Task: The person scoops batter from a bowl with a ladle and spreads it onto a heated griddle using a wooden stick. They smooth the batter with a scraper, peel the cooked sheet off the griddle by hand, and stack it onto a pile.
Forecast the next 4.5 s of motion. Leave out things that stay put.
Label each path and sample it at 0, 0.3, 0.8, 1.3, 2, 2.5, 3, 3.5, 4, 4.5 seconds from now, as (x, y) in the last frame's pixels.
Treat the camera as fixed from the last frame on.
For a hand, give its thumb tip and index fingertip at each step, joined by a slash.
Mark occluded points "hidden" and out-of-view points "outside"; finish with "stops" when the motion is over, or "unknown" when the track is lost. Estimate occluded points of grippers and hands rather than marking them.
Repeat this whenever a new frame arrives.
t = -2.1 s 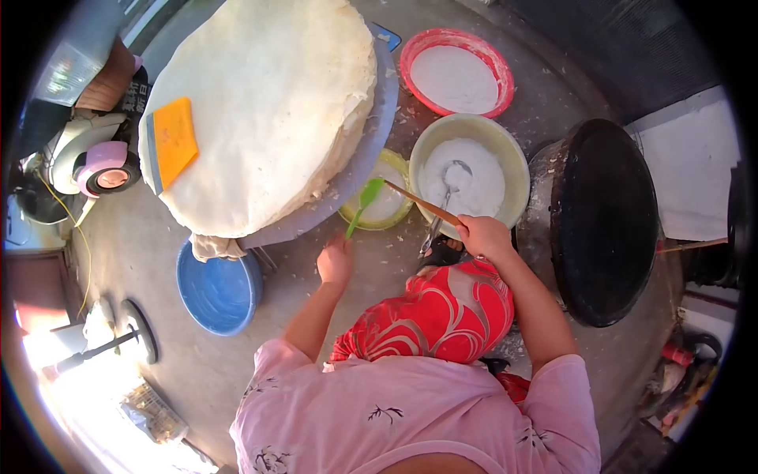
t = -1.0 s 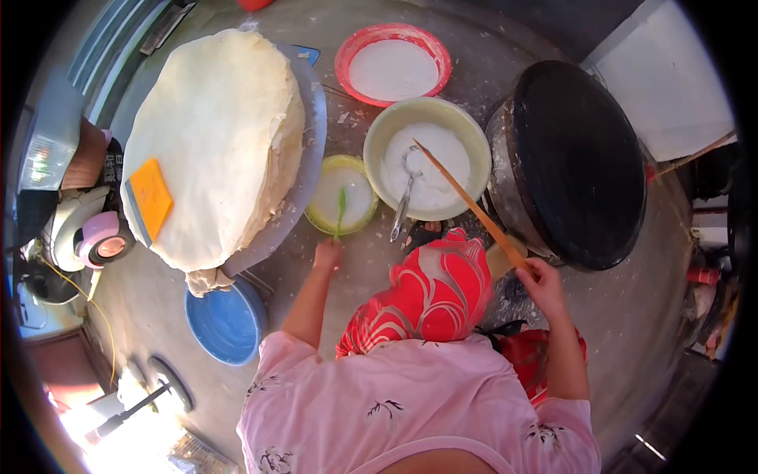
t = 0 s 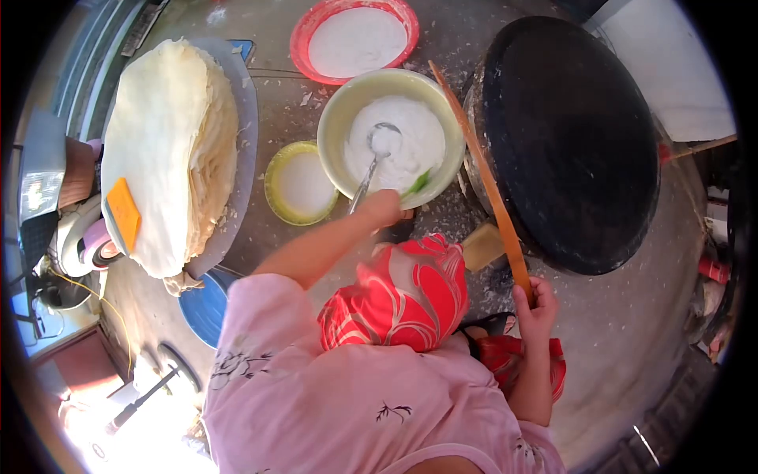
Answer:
green silicone spatula: (412, 188) (411, 180) (415, 160) (402, 108) (502, 119) (408, 92) (412, 191) (422, 190) (426, 168) (467, 174)
long wooden spreading stick: (489, 184) (478, 182) (491, 174) (498, 167) (498, 174) (499, 175) (496, 195) (493, 195) (489, 199) (492, 191)
left hand: (395, 209)/(390, 206) (377, 201)/(380, 201) (376, 189)/(376, 189) (393, 138)/(394, 143) (410, 126)/(412, 122) (343, 96)/(338, 99) (341, 192)/(338, 194) (347, 182)/(343, 180) (337, 170)/(335, 169) (383, 182)/(383, 179)
right hand: (517, 286)/(523, 281) (514, 282)/(522, 275) (518, 280)/(525, 274) (524, 273)/(533, 267) (529, 283)/(539, 276) (532, 283)/(542, 274) (531, 304)/(543, 296) (529, 303)/(540, 294) (526, 307)/(538, 296) (525, 297)/(536, 287)

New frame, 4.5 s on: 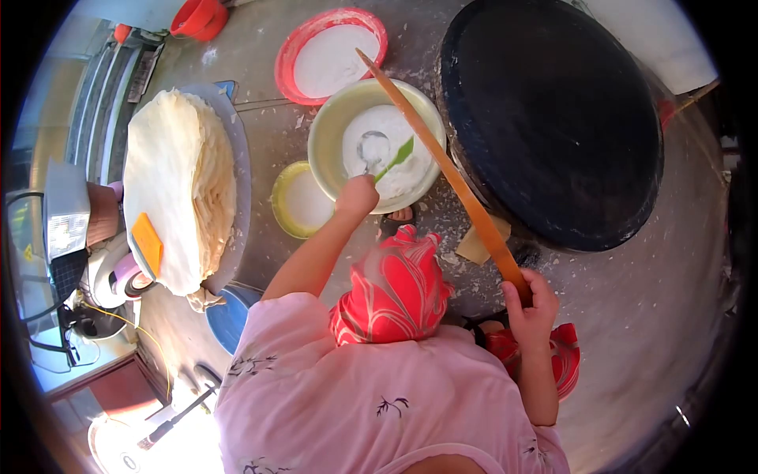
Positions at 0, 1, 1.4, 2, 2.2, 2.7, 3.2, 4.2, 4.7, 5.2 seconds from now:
green silicone spatula: (392, 164) (361, 189) (381, 189) (294, 188) (290, 215) (305, 225) stops
long wooden spreading stick: (455, 178) (441, 177) (441, 179) (442, 183) (439, 184) (441, 184) (451, 185) (452, 185) (458, 188) (463, 173)
metal ladle: (367, 167) (367, 167) (367, 167) (367, 167) (367, 167) (351, 175) (374, 173) (374, 175) (392, 183) (341, 205)
left hand: (369, 187)/(371, 185) (326, 181)/(333, 180) (347, 195)/(350, 196) (295, 218)/(302, 219) (289, 236)/(293, 238) (322, 185)/(343, 197) (360, 200)/(361, 209) (352, 201)/(351, 202) (377, 208)/(375, 212) (320, 225)/(334, 231)
right hand: (507, 282)/(518, 270) (497, 273)/(508, 262) (496, 274)/(506, 263) (493, 273)/(504, 263) (493, 276)/(502, 264) (493, 272)/(502, 260) (498, 275)/(508, 264) (499, 278)/(509, 268) (501, 278)/(510, 270) (500, 280)/(507, 274)

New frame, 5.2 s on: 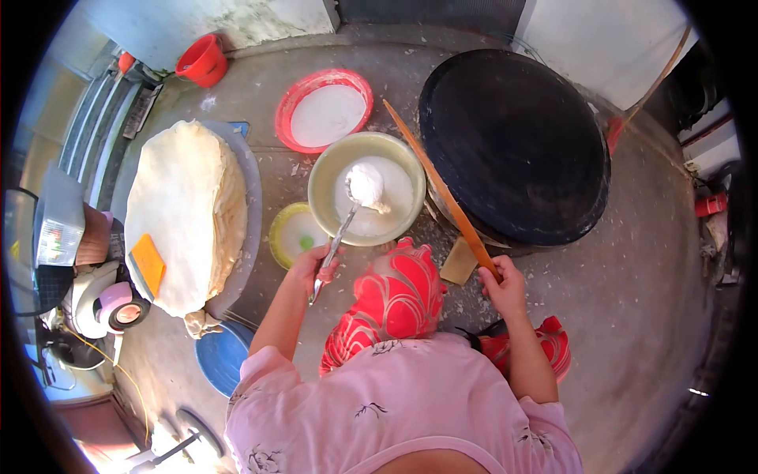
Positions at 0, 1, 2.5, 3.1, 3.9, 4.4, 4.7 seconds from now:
long wooden spreading stick: (442, 190) (448, 192) (454, 189) (517, 158) (495, 144) (503, 140) (484, 138)
metal ladle: (343, 229) (337, 226) (330, 196) (412, 111) (418, 128) (426, 100) (427, 65)
left hand: (327, 242)/(339, 248) (327, 243)/(339, 245) (316, 220)/(333, 222) (417, 125)/(429, 123) (437, 157)/(434, 143) (437, 103)/(443, 103) (443, 67)/(462, 58)
right hand: (482, 268)/(486, 264) (486, 271)/(488, 269) (498, 274)/(500, 266) (551, 236)/(558, 213) (527, 201)/(526, 178) (544, 208)/(542, 183) (522, 188)/(516, 165)

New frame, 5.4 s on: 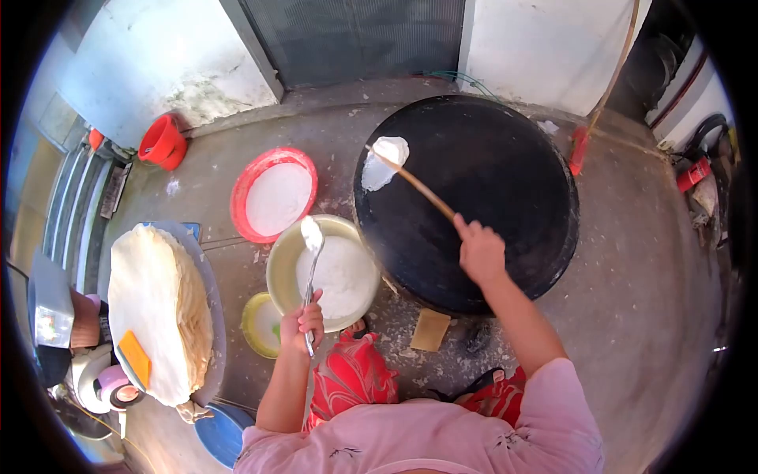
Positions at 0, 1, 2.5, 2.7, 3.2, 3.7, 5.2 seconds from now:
long wooden spreading stick: (420, 187) (458, 162) (486, 164) (502, 143) (506, 168) (523, 172) (556, 193)
metal ladle: (310, 280) (317, 297) (319, 296) (320, 297) (317, 295) (316, 296) (301, 301)
left hand: (305, 299)/(318, 289) (314, 314)/(323, 305) (316, 311)/(323, 304) (314, 314)/(321, 307) (314, 309)/(322, 303) (312, 312)/(321, 306) (298, 316)/(309, 308)
right hand: (466, 240)/(459, 216) (486, 207)/(484, 185) (490, 209)/(501, 187) (508, 190)/(517, 168) (503, 217)/(516, 192) (519, 222)/(533, 201) (564, 223)/(562, 212)

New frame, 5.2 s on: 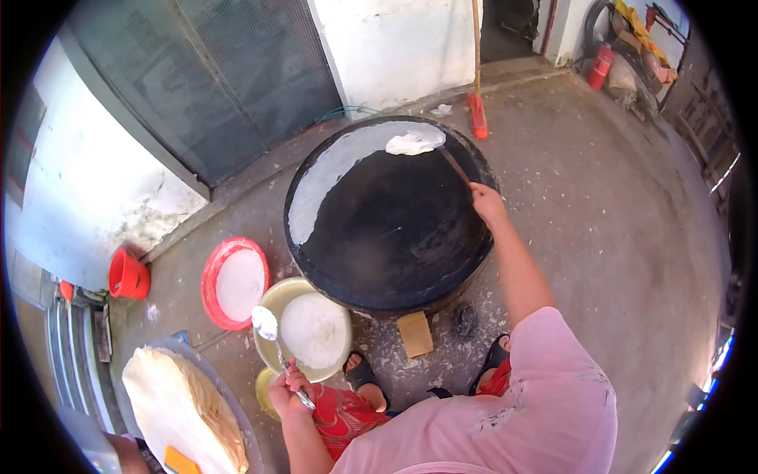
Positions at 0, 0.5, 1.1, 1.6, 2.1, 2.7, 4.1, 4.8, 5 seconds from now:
long wooden spreading stick: (455, 165) (447, 178) (421, 179) (371, 217) (374, 231) (363, 274) (321, 307) (370, 312) (386, 297)
metal ladle: (281, 353) (279, 354) (278, 356) (279, 356) (278, 359) (278, 365) (272, 373) stops
right hand: (475, 184)/(470, 176) (466, 207)/(463, 199) (448, 209)/(444, 201) (411, 229)/(404, 222) (415, 245)/(409, 237) (409, 293)/(401, 283) (343, 354)/(341, 325) (389, 364)/(393, 333) (396, 351)/(400, 322)

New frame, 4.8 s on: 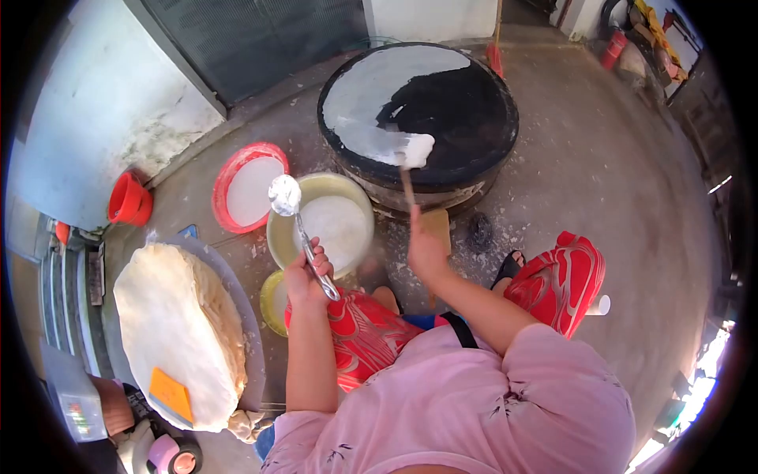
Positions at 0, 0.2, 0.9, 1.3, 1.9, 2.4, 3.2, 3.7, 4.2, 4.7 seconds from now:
long wooden spreading stick: (406, 180) (421, 168) (449, 189) (472, 181) (506, 127) (499, 110) (493, 79) (493, 68) (487, 92) (495, 99)
metal ladle: (302, 235) (305, 235) (316, 227) (320, 224) (331, 210) (341, 203) (344, 191) (347, 188) (344, 193) (333, 205)
left hand: (303, 245)/(315, 236) (305, 244)/(317, 236) (314, 235)/(328, 227) (317, 232)/(330, 223) (330, 221)/(340, 213) (339, 212)/(350, 204) (343, 202)/(352, 195) (345, 202)/(355, 195) (344, 206)/(353, 198) (333, 219)/(344, 211)
right hand: (420, 239)/(428, 202) (427, 228)/(433, 194) (472, 222)/(466, 200) (499, 208)/(493, 190) (532, 173)/(526, 154) (533, 146)/(524, 128) (519, 100)/(507, 87) (503, 80)/(498, 74) (503, 103)/(498, 100) (506, 117)/(503, 112)

